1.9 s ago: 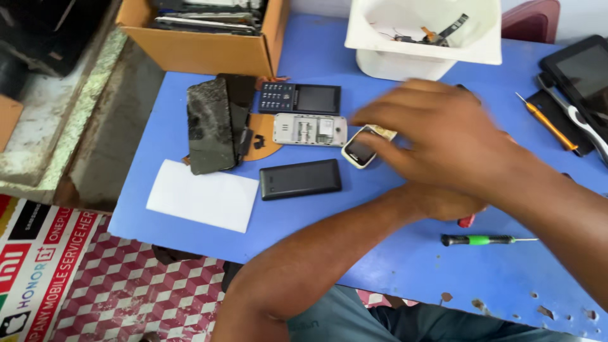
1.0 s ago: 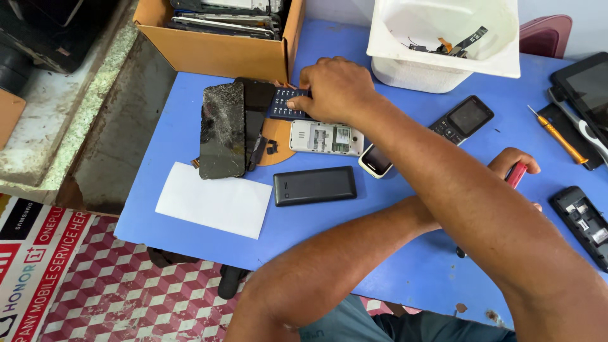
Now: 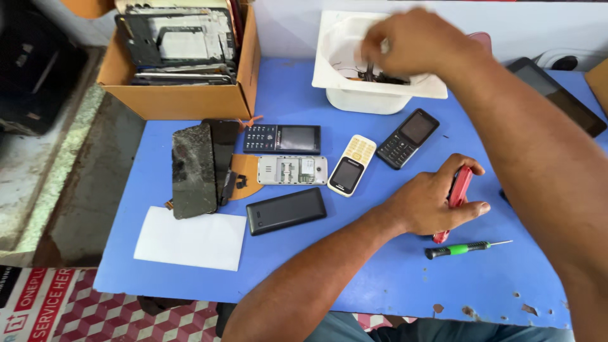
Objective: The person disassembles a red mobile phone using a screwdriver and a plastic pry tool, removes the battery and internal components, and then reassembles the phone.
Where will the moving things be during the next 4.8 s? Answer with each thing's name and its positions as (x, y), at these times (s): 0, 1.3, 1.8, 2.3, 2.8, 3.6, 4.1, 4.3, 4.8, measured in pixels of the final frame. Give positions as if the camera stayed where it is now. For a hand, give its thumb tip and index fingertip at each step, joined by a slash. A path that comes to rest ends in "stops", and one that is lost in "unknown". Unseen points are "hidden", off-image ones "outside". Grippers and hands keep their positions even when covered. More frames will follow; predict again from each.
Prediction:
red mobile phone: (454, 201) (395, 164) (397, 166) (396, 166) (396, 169) (395, 169) (397, 167) (396, 169) (412, 135)
white plastic tub of parts: (376, 63) (398, 78) (399, 79) (405, 77) (406, 78) (406, 79) (406, 75) (406, 76) (449, 72)
left hand: (486, 211)/(475, 171) (375, 187)/(373, 147) (376, 187)/(378, 142) (379, 185)/(376, 140) (379, 185)/(376, 142) (380, 188)/(376, 149) (381, 187)/(374, 150) (381, 188)/(375, 147) (432, 138)/(418, 102)
right hand: (357, 57)/(364, 41) (410, 92)/(421, 88) (394, 89)/(393, 81) (406, 74)/(395, 47) (415, 73)/(403, 61) (405, 78)/(396, 68) (403, 122)/(395, 108) (414, 104)/(399, 100) (499, 170)/(491, 162)

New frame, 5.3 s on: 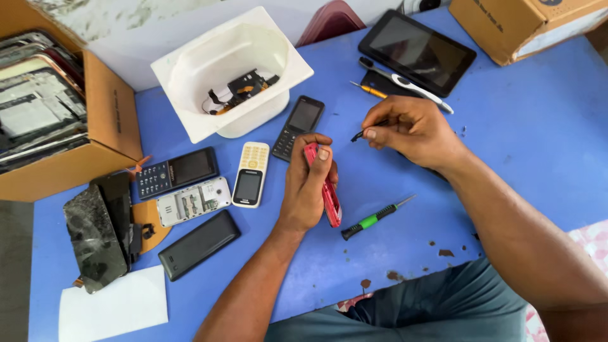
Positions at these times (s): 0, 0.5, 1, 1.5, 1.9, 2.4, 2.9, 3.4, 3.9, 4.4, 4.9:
red mobile phone: (324, 186) (333, 184) (303, 166) (292, 164) (289, 164) (286, 164) (280, 166) (303, 180) (289, 165) (303, 166) (313, 160)
thin black plastic strip: (362, 134) (342, 111) (346, 164) (340, 173) (337, 173) (334, 173) (333, 168) (334, 162) (336, 156) (359, 176) (362, 176)
left hand: (325, 148)/(331, 142) (340, 162)/(328, 146) (312, 150)/(286, 146) (304, 146)/(270, 147) (301, 146)/(266, 147) (301, 144)/(263, 148) (294, 148)/(253, 152) (327, 168)/(268, 165) (295, 144)/(268, 133) (302, 173)/(286, 132) (296, 154)/(300, 129)
right hand: (368, 132)/(365, 125) (350, 102)/(337, 92) (358, 159)/(355, 152) (353, 174)/(346, 169) (345, 176)/(346, 178) (341, 181)/(343, 180) (340, 173)/(338, 174) (340, 192)/(338, 191) (346, 156)/(340, 149) (333, 198)/(330, 173) (332, 184)/(332, 164)

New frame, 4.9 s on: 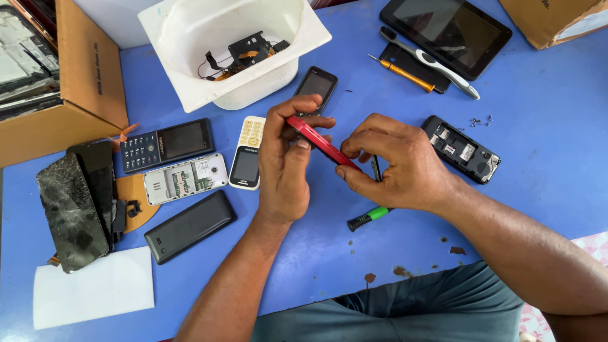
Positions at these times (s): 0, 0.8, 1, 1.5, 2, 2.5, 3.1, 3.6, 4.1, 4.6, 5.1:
red mobile phone: (323, 145) (322, 145) (320, 145) (318, 143) (312, 140) (319, 132) (305, 130) (318, 145) (310, 144) (319, 141) (317, 138)
thin black plastic strip: (376, 168) (372, 173) (368, 175) (373, 161) (361, 152) (369, 146) (357, 157) hidden hidden hidden hidden
left hand: (305, 137)/(312, 108) (297, 143)/(308, 109) (284, 142)/(304, 113) (280, 142)/(304, 121) (322, 142)/(298, 85) (323, 137)/(291, 80) (316, 148)/(291, 87) (319, 148)/(304, 110) (313, 144)/(293, 111) (322, 145)/(303, 108) (320, 146)/(301, 107)
right hand: (342, 174)/(344, 152) (335, 171)/(345, 153) (330, 173)/(340, 154) (333, 168)/(339, 151) (336, 157)/(329, 148) (341, 145)/(330, 133) (331, 165)/(321, 136) (234, 58)/(213, 61) outside outside (215, 304)/(185, 312)

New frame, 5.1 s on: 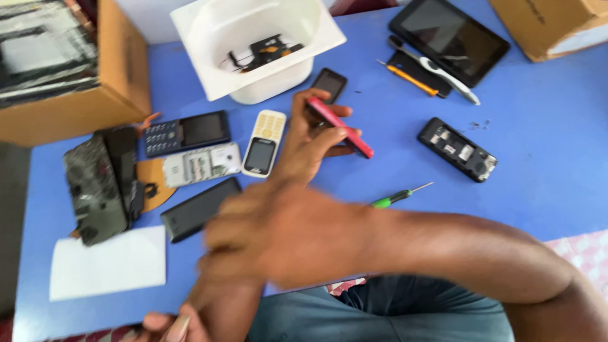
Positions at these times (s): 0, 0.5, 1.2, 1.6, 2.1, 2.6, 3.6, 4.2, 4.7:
red mobile phone: (339, 126) (312, 125) (320, 119) (315, 121) (315, 123) (310, 133) stops
small thin metal pry blade: hidden (394, 98) (366, 139) (371, 140) (370, 135) (364, 128) (352, 126) (352, 129) (352, 139)
left hand: (342, 133)/(326, 97) (313, 113)/(314, 86) (339, 123)/(282, 73) (335, 127)/(279, 78) (336, 129)/(279, 93) (328, 130)/(274, 110) (338, 135)/(275, 98) (341, 135)/(271, 92) (338, 140)/(270, 82)
right hand: (246, 262)/(220, 266) (399, 106)/(393, 95) (373, 140)/(372, 131) (375, 145)/(385, 133) (375, 142)/(383, 131) (363, 137)/(372, 133) (364, 136)/(364, 128) (358, 143)/(359, 140) (361, 142)/(358, 128)

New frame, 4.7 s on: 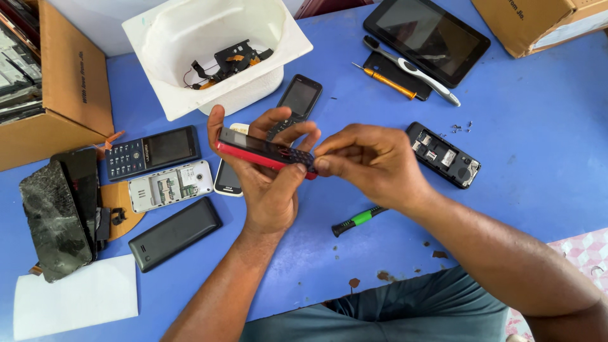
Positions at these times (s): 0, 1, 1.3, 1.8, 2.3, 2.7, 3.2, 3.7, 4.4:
red mobile phone: (267, 154) (294, 165) (289, 154) (303, 160) (297, 155) (284, 154) (286, 158) (261, 155) (311, 168)
small thin metal pry blade: (314, 161) (324, 175) (320, 158) (324, 165) (342, 135) (356, 113) (350, 103) (344, 94) (344, 94)
black phone front cover with keypad: hidden hidden hidden hidden (311, 131) (314, 138) (319, 140) (364, 154) (364, 154)
left hand: (301, 162)/(222, 107) (345, 176)/(264, 125) (344, 164)/(261, 122) (340, 180)/(277, 108) (346, 166)/(271, 113) (310, 164)/(257, 99) (282, 153)/(275, 90) (259, 157)/(240, 90) (317, 173)/(292, 132)
right hand: (325, 162)/(322, 148) (331, 175)/(344, 167) (323, 168)/(333, 166) (332, 166)/(343, 158) (328, 176)/(329, 177) (361, 111)/(366, 99) (336, 146)/(341, 128) (376, 130)/(376, 118) (379, 250)/(373, 224)

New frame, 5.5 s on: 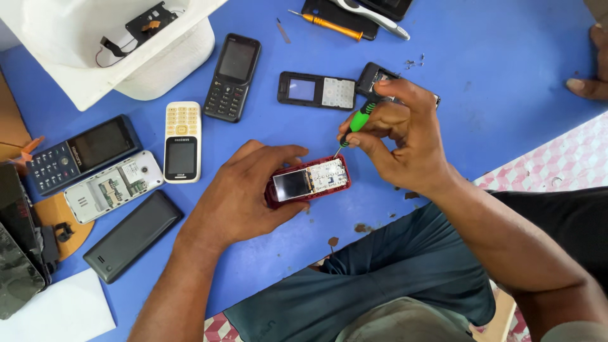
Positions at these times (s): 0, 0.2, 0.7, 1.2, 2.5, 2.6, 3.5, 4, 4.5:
red mobile phone: (308, 181) (309, 179) (270, 144) (266, 149) (249, 122) (248, 123) (209, 112) (204, 121) (214, 132)
green and black screwdriver: (360, 120) (359, 96) (385, 128) stops
small thin metal pry blade: (283, 32) (283, 32) (283, 32) (283, 34) hidden hidden (237, 100) (233, 116) (243, 99)
left hand: (302, 211)/(305, 151) (303, 209)/(306, 162) (270, 170)/(269, 124) (265, 176)/(266, 132) (245, 136)/(224, 99) (240, 130)/(223, 97) (200, 118)/(180, 80) (210, 110)/(168, 81) (204, 130)/(183, 75)
right hand: (356, 134)/(383, 83) (357, 112)/(382, 51) (338, 74)/(337, 62) (302, 33)/(299, 32) (313, 136)/(310, 129) (293, 80)/(284, 73) (252, 110)/(245, 98) (249, 125)/(246, 110) (258, 102)/(249, 97)

